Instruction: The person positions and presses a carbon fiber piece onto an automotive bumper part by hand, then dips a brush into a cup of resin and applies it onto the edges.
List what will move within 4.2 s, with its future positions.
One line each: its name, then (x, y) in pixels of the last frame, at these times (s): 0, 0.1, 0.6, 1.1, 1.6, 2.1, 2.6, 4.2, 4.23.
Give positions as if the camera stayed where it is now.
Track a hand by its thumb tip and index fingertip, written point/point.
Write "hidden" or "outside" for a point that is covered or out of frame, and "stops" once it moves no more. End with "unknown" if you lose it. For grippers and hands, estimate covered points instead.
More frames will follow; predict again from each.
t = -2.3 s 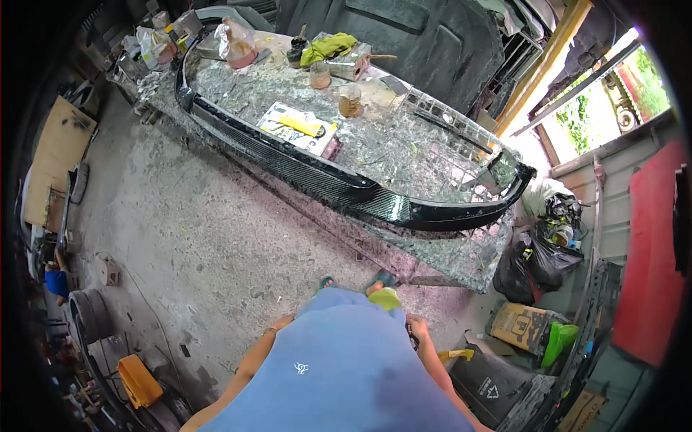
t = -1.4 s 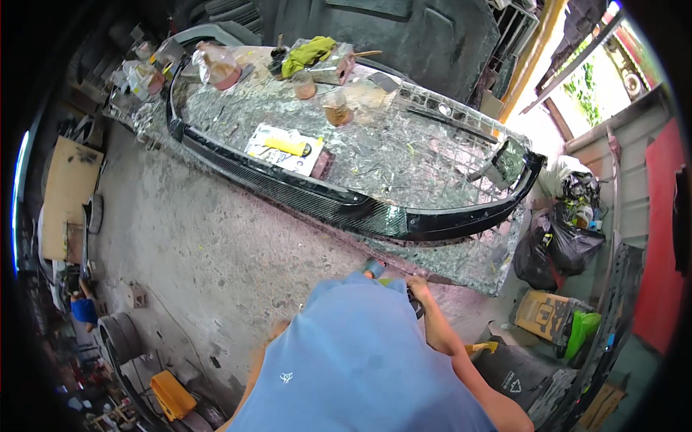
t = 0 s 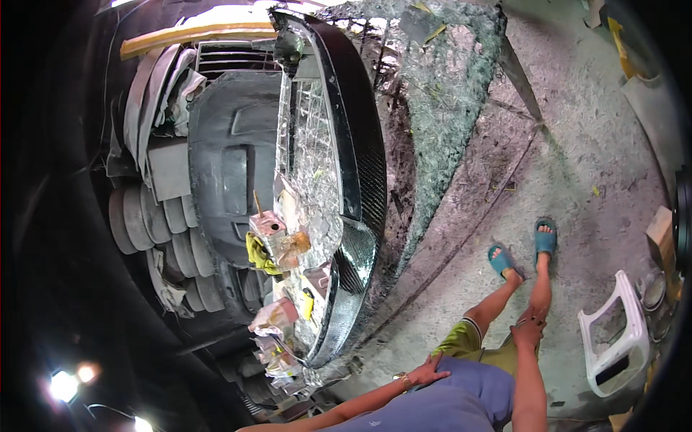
left hand: (450, 371)/(439, 349) (447, 372)/(436, 349) (439, 368)/(430, 344) (453, 348)/(444, 325) (458, 315)/(461, 305) (462, 353)/(469, 349) (490, 376)/(497, 371) (470, 381)/(475, 380) (471, 382)/(476, 382)
right hand: (513, 327)/(535, 302) (515, 323)/(537, 302) (539, 327)/(518, 326) (580, 305)/(568, 295) (575, 260)/(574, 256) (544, 248)/(547, 241) (529, 255)/(532, 250) (496, 355)/(501, 353) (496, 353)/(500, 351)

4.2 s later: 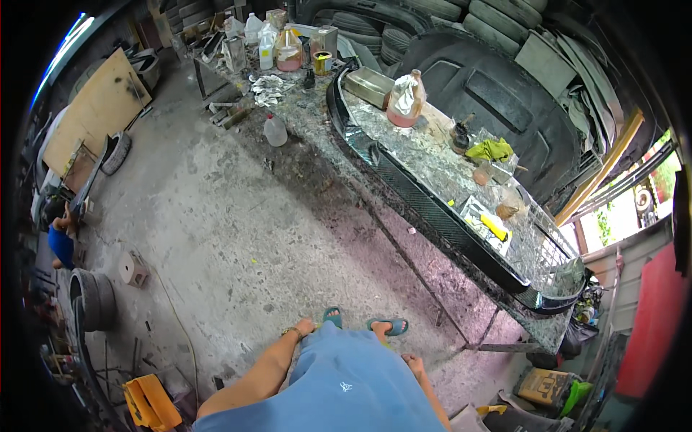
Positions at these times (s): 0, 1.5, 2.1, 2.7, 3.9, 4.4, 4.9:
clear plastic cup of amber resin: (506, 207) (506, 207) (506, 207) (506, 207) (512, 218) (558, 308) (556, 370)
small wooden brush with orange bristles: hidden hidden (512, 206) (512, 206) (529, 217) (571, 315) (570, 378)
left hand: (318, 323)/(313, 326) (293, 318)/(288, 320) (367, 277)/(364, 284) (437, 246)/(433, 254) (516, 209)/(506, 200) (557, 300)/(555, 282) (559, 364)/(554, 348)
right hand: (402, 353)/(400, 355) (449, 170)/(427, 144) (473, 317)/(470, 312) (522, 244)/(522, 239) (529, 225)/(530, 219) (567, 323)/(572, 318) (567, 386)/(570, 383)

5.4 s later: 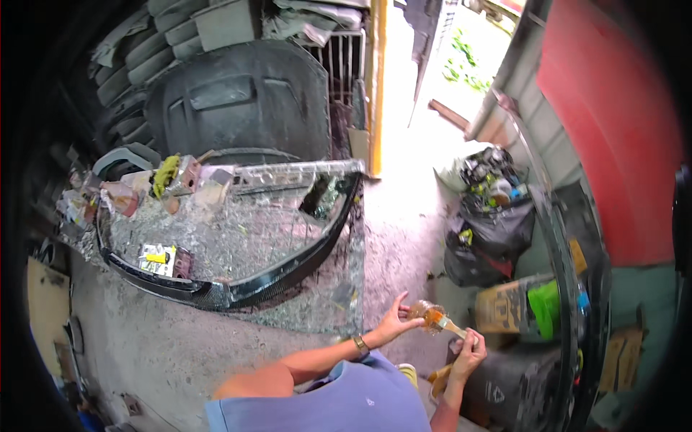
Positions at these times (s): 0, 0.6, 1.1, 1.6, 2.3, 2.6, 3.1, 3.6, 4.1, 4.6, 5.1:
clear plastic cup of amber resin: (428, 316) (410, 240) (377, 242) (366, 254) (385, 238) stops
small wooden brush with orange bristles: (452, 327) (463, 213) (407, 170) (370, 166) (367, 183) (367, 186) (368, 189) (368, 190) (367, 189) (368, 192) (369, 194)
left hand: (421, 320)/(405, 291) (404, 250)/(383, 248) (373, 252)/(354, 253) (370, 260)/(350, 272) (396, 230)/(378, 258) (396, 231)/(379, 258) (397, 235)/(381, 264) (396, 234)/(379, 262) stops
right hand: (471, 329)/(466, 328) (480, 212)/(474, 213) (425, 165)/(419, 168) (382, 152)/(379, 159) (372, 171)/(374, 175) (372, 175)/(373, 179) (372, 178)/(372, 183) (374, 179)/(374, 184) (373, 176)/(371, 183) (372, 180)/(374, 185) (372, 184)/(375, 189)

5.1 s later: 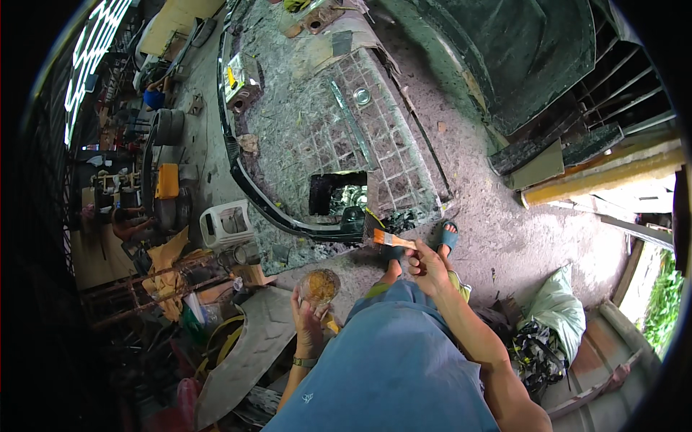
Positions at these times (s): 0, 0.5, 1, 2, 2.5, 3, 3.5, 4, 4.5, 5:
clear plastic cup of amber resin: (321, 285) (320, 285) (322, 281) (312, 277) (306, 278) (307, 279) (301, 277) (302, 279) (299, 278) (305, 287)
small wooden brush with orange bristles: (397, 241) (417, 236) (395, 245) (392, 250) (404, 236) (401, 231) (394, 237) (392, 246) (402, 256) (398, 240)
left hand: (306, 300)/(298, 283) (305, 300)/(300, 282) (306, 295)/(303, 279) (295, 292)/(295, 272) (289, 293)/(289, 271) (291, 295)/(292, 272) (286, 292)/(286, 271) (287, 294)/(288, 271) (283, 297)/(282, 271) (289, 305)/(288, 281)
right hand: (420, 238)/(414, 244) (447, 235)/(436, 235) (396, 251)/(398, 238) (392, 253)/(394, 243) (422, 241)/(420, 229) (412, 238)/(412, 226) (402, 246)/(404, 232) (397, 257)/(403, 241) (415, 268)/(415, 252) (406, 249)/(404, 238)

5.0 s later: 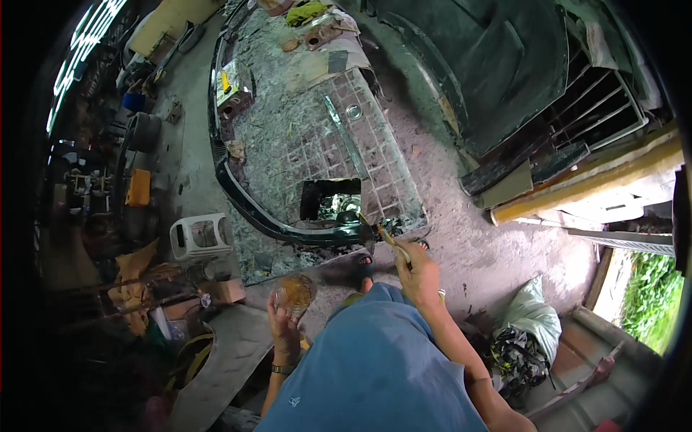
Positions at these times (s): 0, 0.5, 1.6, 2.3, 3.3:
clear plastic cup of amber resin: (294, 293) (298, 290) (284, 292) (294, 298) (314, 307)
small wooden brush with orange bristles: (391, 242) (379, 250) (378, 238) (410, 240) (439, 228)
left hand: (279, 310)/(275, 288) (279, 308)/(276, 286) (269, 308)/(267, 289) (280, 315)/(273, 295) (302, 322)/(291, 303)
right hand: (398, 250)/(397, 239) (380, 258)/(379, 245) (385, 249)/(384, 236) (414, 251)/(413, 236) (457, 238)/(452, 226)

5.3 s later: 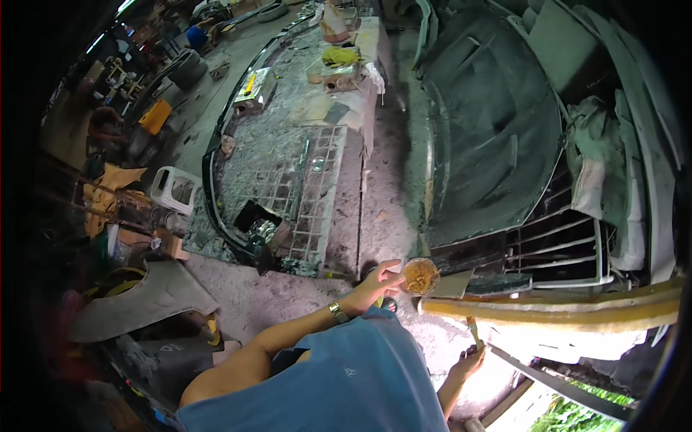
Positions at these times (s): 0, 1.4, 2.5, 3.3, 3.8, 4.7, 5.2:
clear plastic cup of amber resin: (418, 276) (403, 66) (393, 17) (368, 16) stops
small wooden brush with orange bristles: (474, 330) (476, 65) (398, 6) (378, 6) (362, 3) outside outside
left hand: (399, 275)/(399, 260) (392, 64)/(383, 69) (395, 18)/(379, 20) (368, 14)/(361, 21) (373, 8)/(368, 15) stops
right hand: (486, 344)/(481, 340) (489, 66)/(484, 67) (402, 7)/(399, 6) (381, 2)/(380, 5) (364, 3)/(362, 3) outside outside

